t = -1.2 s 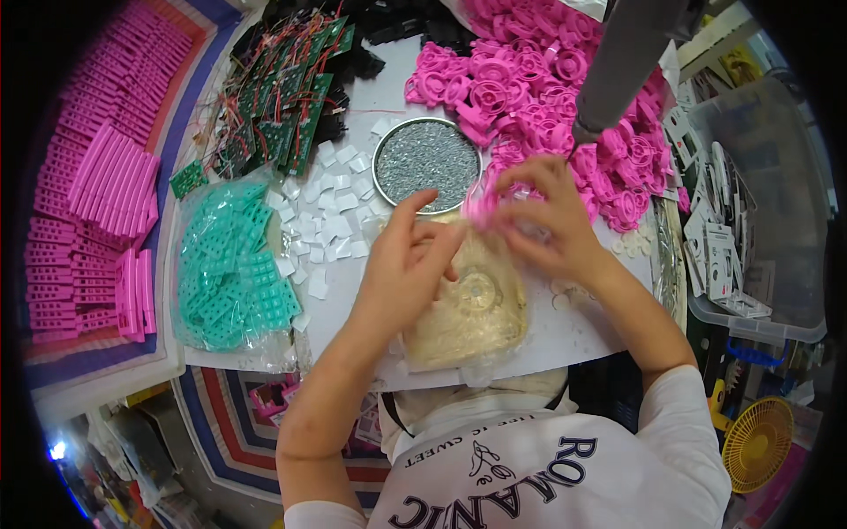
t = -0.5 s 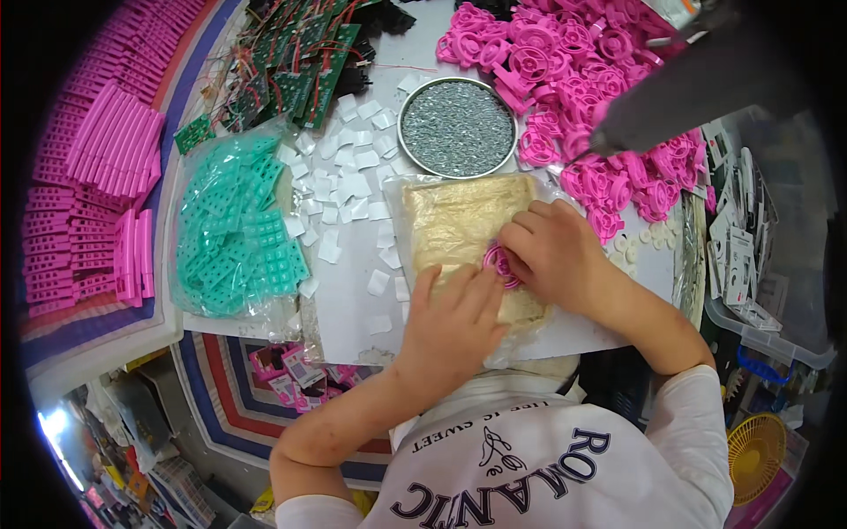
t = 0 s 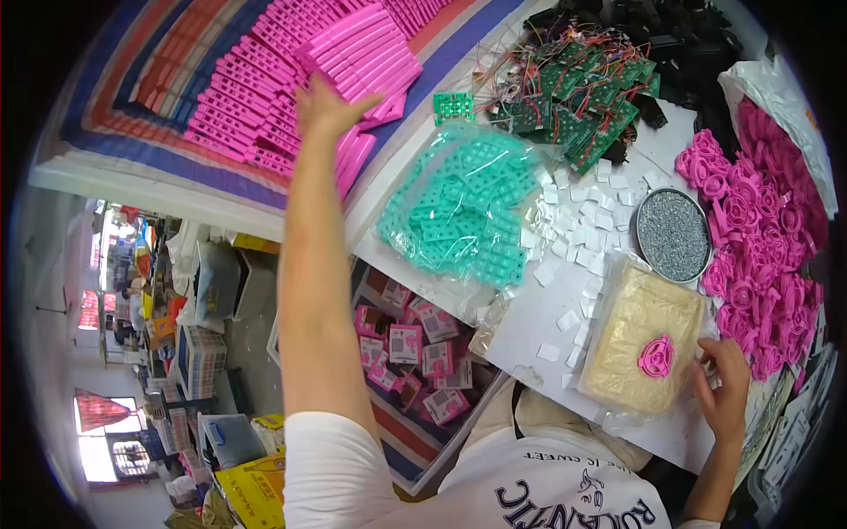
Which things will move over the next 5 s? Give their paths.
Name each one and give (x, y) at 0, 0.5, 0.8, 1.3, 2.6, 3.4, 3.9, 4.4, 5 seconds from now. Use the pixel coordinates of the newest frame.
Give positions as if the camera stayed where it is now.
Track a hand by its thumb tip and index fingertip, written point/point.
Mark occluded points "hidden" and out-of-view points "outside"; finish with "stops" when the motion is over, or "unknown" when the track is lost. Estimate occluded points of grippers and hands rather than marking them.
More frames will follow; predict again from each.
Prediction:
pink plastic toy housing: hidden (321, 161) (323, 159) (594, 354) (667, 380) (667, 354) (651, 334) (634, 317) (617, 304)
white printed faceplate: hidden hidden hidden hidden (626, 345) (608, 365) (610, 348) (602, 334) (587, 309)
left hand: (368, 109)/(306, 82) (316, 160)/(305, 163) (351, 139)/(350, 134) (581, 320)/(594, 298) (609, 375)/(577, 238) (601, 397)/(591, 285) (612, 376)/(585, 264) (603, 359)/(566, 248) (611, 339)/(556, 236)
right hand: (696, 370)/(702, 346) (687, 380)/(693, 367) (749, 375)/(756, 359) unknown

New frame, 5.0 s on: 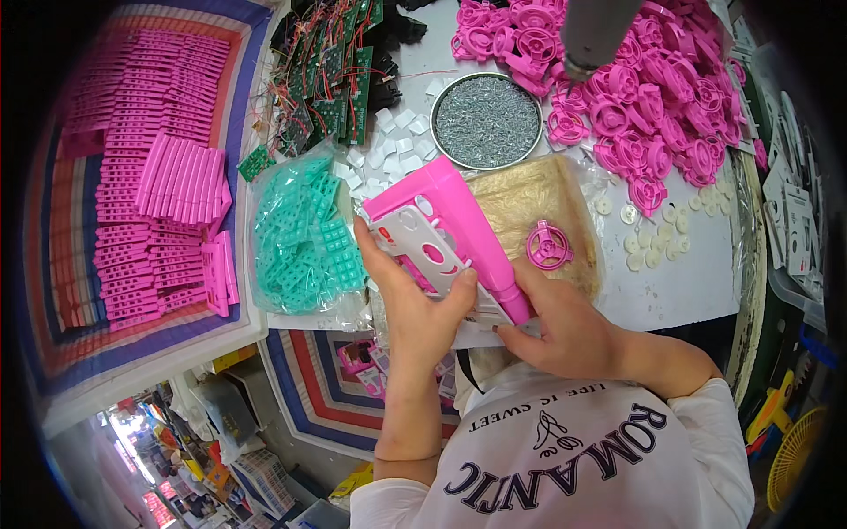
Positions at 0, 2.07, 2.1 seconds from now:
pink plastic toy housing: (450, 238) (460, 272) (461, 271)
white printed faceplate: (426, 262) (444, 313) (446, 314)
left hand: (469, 272)/(359, 222) (438, 254)/(430, 218) (437, 256)/(430, 220)
right hand: (503, 334)/(500, 283) (516, 370)/(483, 297) (518, 370)/(484, 298)

